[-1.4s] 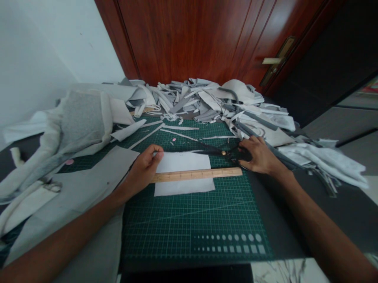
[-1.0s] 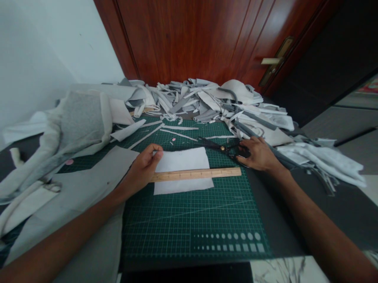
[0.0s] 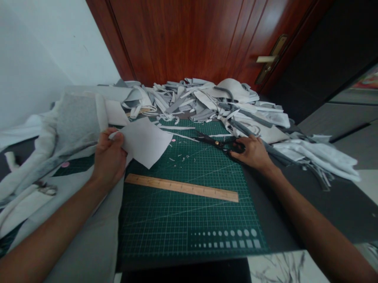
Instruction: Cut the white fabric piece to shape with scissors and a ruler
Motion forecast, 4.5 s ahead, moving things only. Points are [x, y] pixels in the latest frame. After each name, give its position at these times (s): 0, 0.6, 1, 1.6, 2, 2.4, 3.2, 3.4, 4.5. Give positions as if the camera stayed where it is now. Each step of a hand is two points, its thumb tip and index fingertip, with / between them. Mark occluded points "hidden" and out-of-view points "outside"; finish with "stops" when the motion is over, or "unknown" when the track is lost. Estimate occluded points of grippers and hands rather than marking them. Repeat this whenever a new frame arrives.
white fabric piece: [145, 142] [148, 141] [148, 141] [148, 141] [148, 141] [148, 141] [148, 141] [148, 141] [136, 140]
wooden ruler: [182, 188] [182, 188] [188, 187] [191, 184] [181, 168] [183, 181] [194, 157] [154, 123] [133, 112]
left hand: [126, 132]/[117, 131] [170, 180]/[178, 174] [169, 190]/[173, 182] [170, 183]/[173, 180] [162, 172]/[163, 170] [162, 181]/[166, 174] [157, 157]/[161, 157] [140, 143]/[139, 138] [122, 137]/[120, 133]

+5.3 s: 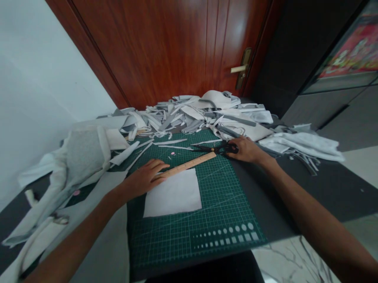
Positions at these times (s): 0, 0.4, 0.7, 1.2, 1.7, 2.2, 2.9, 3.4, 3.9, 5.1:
wooden ruler: [180, 167] [178, 169] [179, 166] [188, 207] [198, 182] [184, 185] [186, 190] stops
left hand: [165, 178]/[170, 171] [160, 179]/[167, 175] [154, 177]/[160, 170] [157, 207]/[168, 202] [179, 187]/[184, 180] [160, 196]/[166, 190] [160, 199]/[168, 192] [160, 198]/[168, 192] [160, 199]/[167, 193] [163, 196]/[171, 195]
right hand: [227, 153]/[227, 146] [226, 153]/[227, 145] [225, 152]/[227, 145] [226, 153]/[227, 145] [227, 153]/[227, 146] [209, 185]/[200, 177] [214, 188]/[203, 184] stops

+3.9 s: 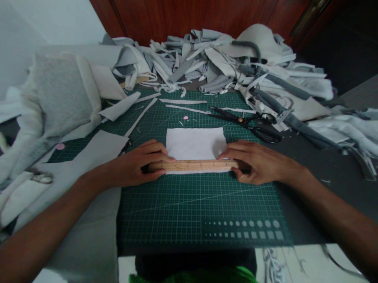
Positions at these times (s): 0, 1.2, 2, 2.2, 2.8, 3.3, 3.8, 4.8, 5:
wooden ruler: [197, 166] [199, 166] [202, 165] [201, 166] [210, 167] stops
small pink tailor's chalk: [185, 118] [185, 118] [185, 115] [186, 116] [168, 169] [168, 170] [167, 169] [180, 169] [184, 169]
right hand: [235, 169]/[220, 163] [235, 170]/[220, 166] [186, 117]/[186, 117] [186, 118]/[187, 119] [168, 174]/[172, 175] [166, 173]/[170, 175] [166, 173]/[171, 176] [180, 172]/[183, 175] [183, 173]/[186, 175]

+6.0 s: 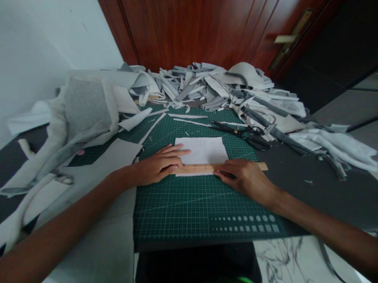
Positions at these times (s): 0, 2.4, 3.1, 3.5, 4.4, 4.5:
white fabric piece: [201, 156] [201, 156] [201, 154] [200, 150] [207, 77] [216, 61]
wooden ruler: [210, 168] [136, 125] [130, 126] stops
black scissors: [237, 132] [233, 132] [234, 131] [235, 131] [254, 125] [257, 124]
small pink tailor's chalk: [216, 172] [222, 136] stops
left hand: [177, 168]/[182, 172] [106, 129]/[102, 132] [192, 159]/[187, 135] [191, 155]/[180, 149] [227, 104]/[216, 117] [239, 95]/[225, 106]
right hand: [218, 173]/[217, 175] [252, 133]/[248, 130] [251, 141]/[252, 132] [251, 143]/[254, 136] unknown

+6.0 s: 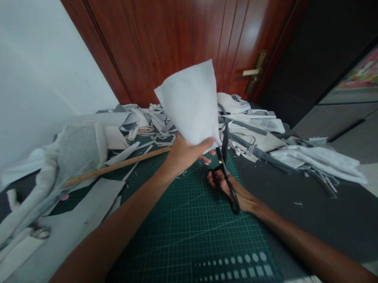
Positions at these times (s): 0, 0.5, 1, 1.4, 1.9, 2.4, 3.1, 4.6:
white fabric piece: [191, 105] [194, 101] [193, 102] [192, 101] [192, 103] [192, 102] [192, 103] [169, 101]
left hand: [217, 140]/[211, 136] [218, 142]/[211, 138] [217, 142]/[212, 139] [218, 142]/[211, 138] [217, 142]/[211, 138] [217, 142]/[211, 138] [217, 142]/[210, 138] [202, 130]/[201, 134]

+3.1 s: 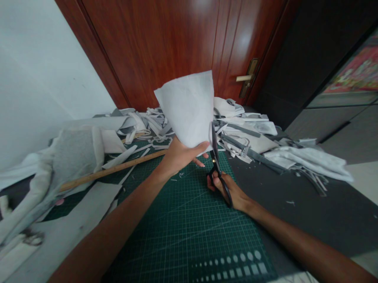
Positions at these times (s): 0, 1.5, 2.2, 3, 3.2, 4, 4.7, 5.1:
white fabric piece: [188, 108] [165, 106] [148, 133] hidden hidden [161, 134] [160, 135] [168, 117]
black scissors: [215, 162] [220, 160] [229, 150] [227, 152] [227, 152] [227, 154] [226, 155] [215, 165]
left hand: [211, 144]/[205, 141] [197, 133]/[197, 137] [167, 138]/[170, 144] unknown
right hand: [213, 179]/[211, 190] [217, 176]/[210, 183] [224, 163]/[214, 170] [222, 165]/[215, 175] [221, 165]/[215, 174] [220, 167]/[215, 175] [219, 167]/[214, 176] [212, 180]/[205, 183]

